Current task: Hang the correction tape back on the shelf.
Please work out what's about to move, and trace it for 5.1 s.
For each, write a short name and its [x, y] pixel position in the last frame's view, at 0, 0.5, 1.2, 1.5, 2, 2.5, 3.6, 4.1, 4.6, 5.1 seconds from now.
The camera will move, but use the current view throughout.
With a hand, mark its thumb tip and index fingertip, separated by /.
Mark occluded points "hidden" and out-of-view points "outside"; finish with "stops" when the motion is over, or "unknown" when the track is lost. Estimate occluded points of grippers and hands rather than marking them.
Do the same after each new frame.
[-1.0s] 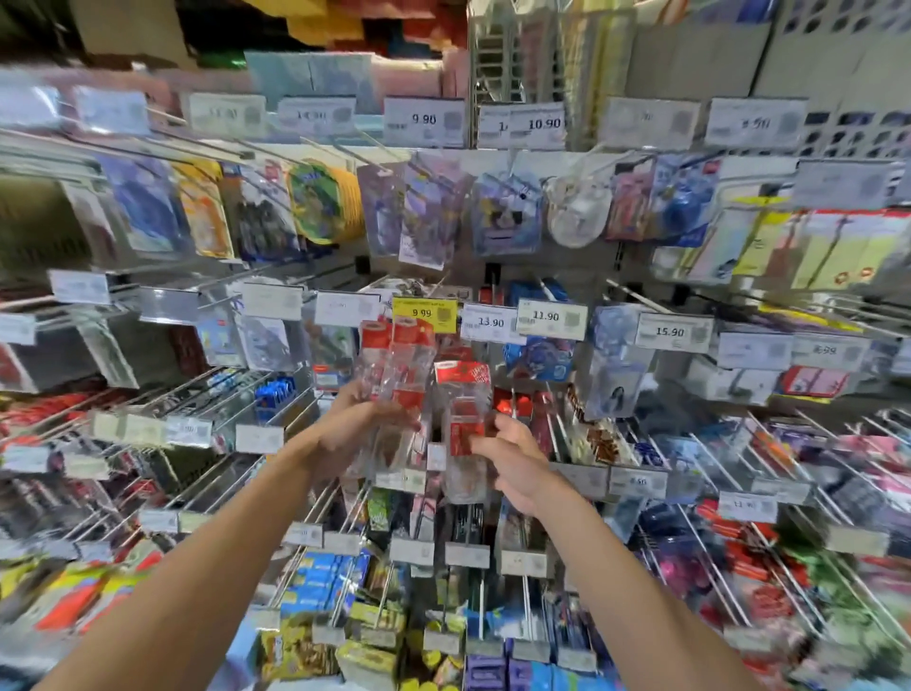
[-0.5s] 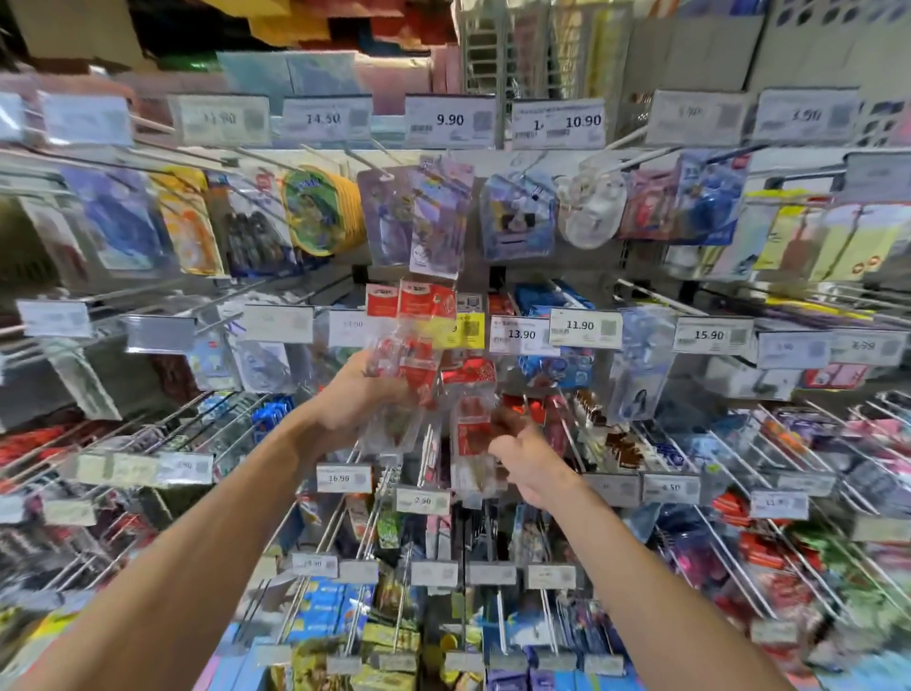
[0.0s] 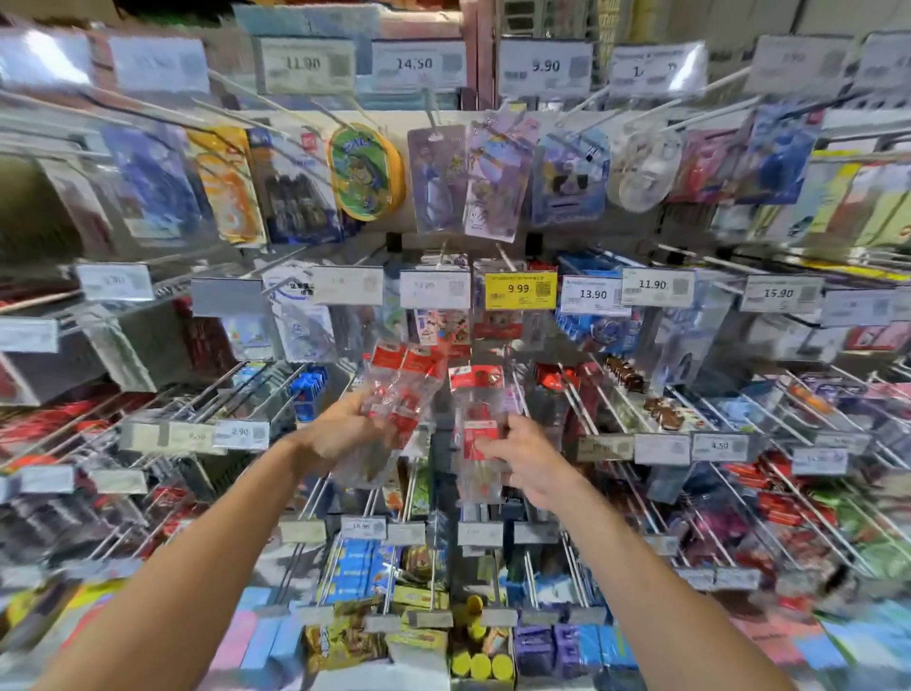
bunch of clear correction tape packs with red tops: [387, 413] [366, 435] [340, 409] [340, 407] [341, 409] [342, 421] [355, 507] [358, 482] [360, 461] [348, 457]
clear correction tape pack with red top: [478, 433] [454, 491] [415, 503] [410, 493] [406, 488] [402, 477] [431, 539] [424, 545] [418, 519] [407, 475]
left hand: [390, 438]/[395, 429] [371, 458]/[377, 450] [358, 426]/[352, 402] [358, 426]/[355, 405] [356, 432]/[362, 421] [354, 443]/[358, 433] [382, 504]/[382, 499] unknown
right hand: [475, 447]/[479, 432] [451, 506]/[451, 486] [415, 522]/[414, 501] [412, 510]/[413, 494] [413, 502]/[415, 488] [412, 497]/[408, 492] [414, 517]/[425, 515] [423, 538]/[429, 528] [433, 520]/[423, 516] [418, 471]/[414, 461]

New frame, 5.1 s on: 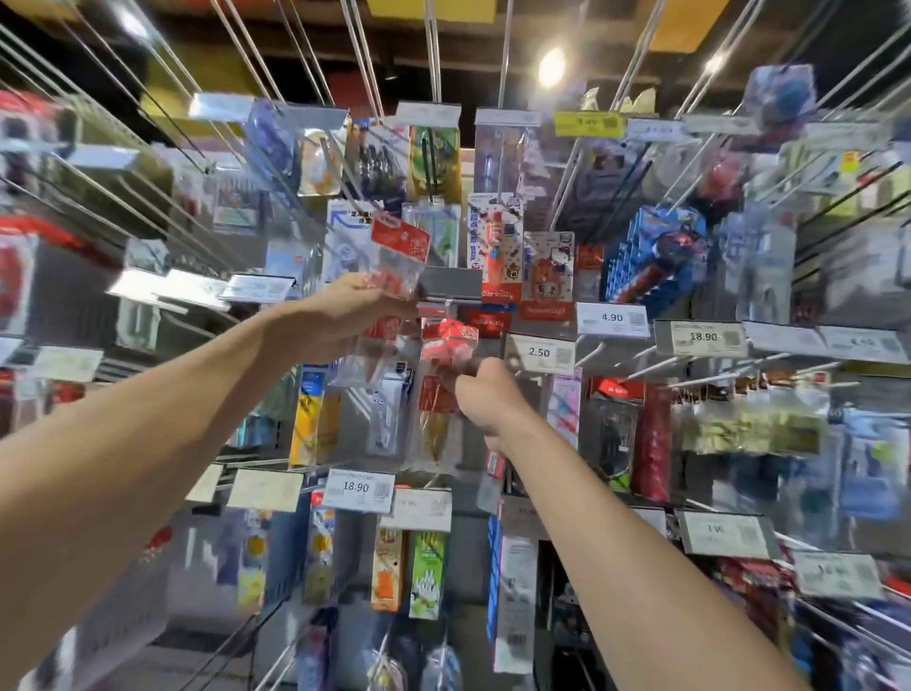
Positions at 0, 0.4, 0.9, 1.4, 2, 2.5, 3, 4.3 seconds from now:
bunch of clear correction tape packs with red tops: [382, 299] [388, 302] [387, 303] [390, 314] [414, 352] [440, 391] [438, 387] [446, 403]
white 16.90 price tag holder: [451, 284] [455, 281] [454, 284] [452, 285] [458, 286] [450, 283] [450, 283] [444, 309]
left hand: [416, 319]/[415, 307] [424, 319]/[420, 308] [425, 322]/[425, 309] [420, 334]/[422, 323] [443, 322]/[443, 308] [424, 316]/[410, 281] [408, 331]/[418, 283] [433, 386]/[428, 369]
right hand: [457, 386]/[451, 381] [451, 394]/[450, 388] [444, 378]/[438, 388] [469, 375]/[465, 389] [427, 390]/[421, 359] [444, 399]/[440, 393] [449, 404]/[438, 391] [453, 441]/[466, 442]

